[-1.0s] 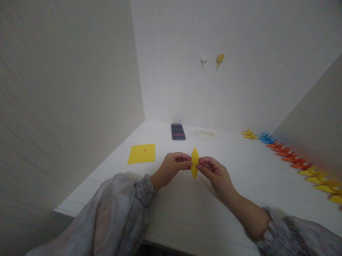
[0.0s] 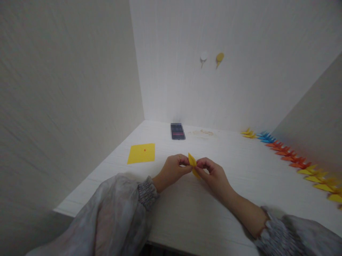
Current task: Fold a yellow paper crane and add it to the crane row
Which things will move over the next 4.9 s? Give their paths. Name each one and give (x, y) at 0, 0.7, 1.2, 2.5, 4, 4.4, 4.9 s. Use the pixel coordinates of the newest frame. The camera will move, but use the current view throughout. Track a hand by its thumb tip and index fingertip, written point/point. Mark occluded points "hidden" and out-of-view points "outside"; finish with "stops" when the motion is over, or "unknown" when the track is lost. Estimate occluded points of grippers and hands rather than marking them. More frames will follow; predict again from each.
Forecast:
partly folded yellow paper crane: (193, 164) (191, 156) (193, 158) (194, 160) (196, 162) stops
left hand: (193, 167)/(192, 166) (194, 161)/(193, 161) (195, 161)/(196, 160) (197, 164)/(195, 160) (199, 168)/(196, 161) (198, 168)/(194, 163) (198, 166)/(197, 161)
right hand: (195, 167)/(196, 168) (196, 168)/(190, 165) (199, 165)/(198, 160) (198, 166)/(198, 164) (200, 169)/(200, 169) stops

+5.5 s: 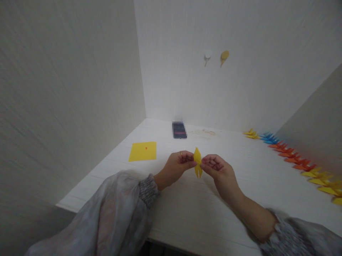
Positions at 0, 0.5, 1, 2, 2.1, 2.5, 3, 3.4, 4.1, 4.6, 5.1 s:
left hand: (200, 164)/(199, 160) (198, 165)/(192, 157) (199, 167)/(191, 155) (197, 168)/(194, 159) (198, 168)/(195, 160) (196, 167)/(196, 168) (196, 168)/(200, 166) (198, 170)/(197, 166) (199, 169)/(193, 155) (199, 168)/(193, 156) (196, 166)/(191, 153)
right hand: (201, 164)/(204, 161) (198, 166)/(198, 166) (200, 166)/(200, 164) (201, 167)/(202, 163) (201, 167)/(202, 166) (203, 169)/(200, 168) (204, 169)/(202, 169) (202, 168)/(201, 168) (201, 167)/(205, 158) (202, 166)/(209, 157) (196, 166)/(195, 164)

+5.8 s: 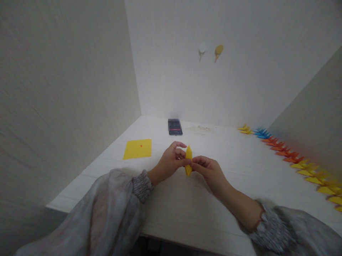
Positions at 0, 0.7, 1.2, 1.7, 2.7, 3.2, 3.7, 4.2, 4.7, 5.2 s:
partly folded yellow paper crane: (189, 159) (192, 155) (191, 152) (193, 155) (192, 164) (194, 167) (192, 163) (191, 164) stops
left hand: (193, 162)/(186, 148) (192, 157)/(188, 156) (192, 157)/(189, 154) (193, 158)/(192, 154) (193, 159)/(192, 157) (192, 160)/(192, 159) (193, 159)/(187, 152) (192, 159)/(191, 156) (191, 159)/(193, 161) (193, 159)/(191, 159)
right hand: (190, 163)/(190, 164) (193, 159)/(195, 162) (193, 160)/(188, 159) (195, 160)/(195, 155) (197, 161)/(197, 159) (199, 162)/(199, 161) (194, 160)/(195, 155) (195, 159)/(194, 161) stops

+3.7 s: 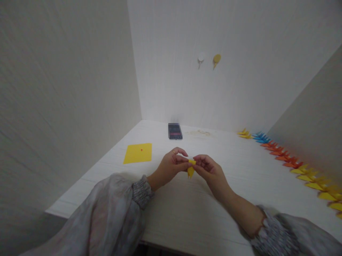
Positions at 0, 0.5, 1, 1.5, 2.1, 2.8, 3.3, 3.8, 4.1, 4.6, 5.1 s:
partly folded yellow paper crane: (191, 168) (190, 169) (189, 171) (191, 171) (190, 169) (193, 173) (192, 174) (190, 174) (192, 175) (192, 169) (190, 161)
left hand: (192, 164)/(186, 157) (191, 165)/(191, 162) (191, 164)/(192, 167) (192, 164)/(190, 164) (195, 172)/(186, 159) (196, 181)/(188, 162) (197, 180)/(188, 163) (194, 170)/(187, 160) (196, 171)/(191, 163) (192, 163)/(191, 161) (191, 161)/(194, 161)
right hand: (193, 166)/(194, 160) (194, 164)/(193, 166) (193, 164)/(193, 169) (194, 163)/(193, 169) (194, 163)/(193, 168) (192, 165)/(193, 169) (192, 166)/(193, 169) (192, 165)/(191, 164) (193, 165)/(198, 159) (198, 162)/(193, 160) (198, 164)/(193, 160)

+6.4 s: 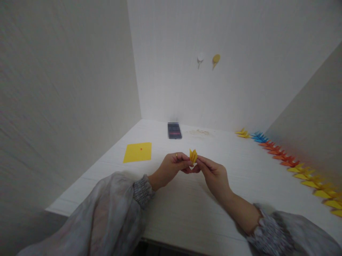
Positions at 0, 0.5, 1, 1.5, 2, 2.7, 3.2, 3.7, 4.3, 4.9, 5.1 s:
partly folded yellow paper crane: (193, 156) (193, 155) (192, 156) (192, 155) (191, 155) (192, 156) (193, 157) (194, 157) (194, 159) (194, 163) (193, 163)
left hand: (194, 162)/(190, 162) (193, 162)/(191, 163) (193, 162)/(191, 164) (193, 162)/(191, 163) (189, 160)/(188, 159) (191, 161)/(186, 155) (191, 164)/(189, 155) (191, 164)/(189, 156) (191, 167)/(193, 161) (192, 168)/(191, 166) (191, 167)/(191, 164)
right hand: (198, 162)/(192, 157) (197, 161)/(192, 159) (195, 163)/(193, 164) (193, 164)/(193, 162) (192, 162)/(191, 160) (195, 163)/(199, 156) (196, 164)/(199, 156) (197, 164)/(198, 158) (196, 166)/(195, 162) (198, 168)/(197, 168) (199, 168)/(196, 166)

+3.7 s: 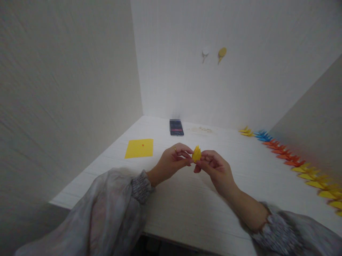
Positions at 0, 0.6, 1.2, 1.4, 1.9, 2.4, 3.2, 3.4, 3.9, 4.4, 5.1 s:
partly folded yellow paper crane: (197, 154) (197, 157) (196, 161) (196, 161) (196, 159) (195, 160) (192, 150) (195, 155) (194, 154) (194, 155) (194, 159)
left hand: (193, 162)/(192, 153) (194, 165)/(195, 158) (194, 165)/(193, 164) (193, 164)/(194, 161) (195, 164)/(190, 157) unknown
right hand: (200, 162)/(201, 155) (199, 164)/(197, 160) (200, 166)/(200, 166) (201, 166)/(198, 164) (198, 164)/(201, 156) (196, 163)/(198, 163) (197, 164)/(189, 160) (199, 160)/(200, 158) (198, 161)/(199, 154) (197, 161)/(199, 155) (196, 162)/(198, 160)

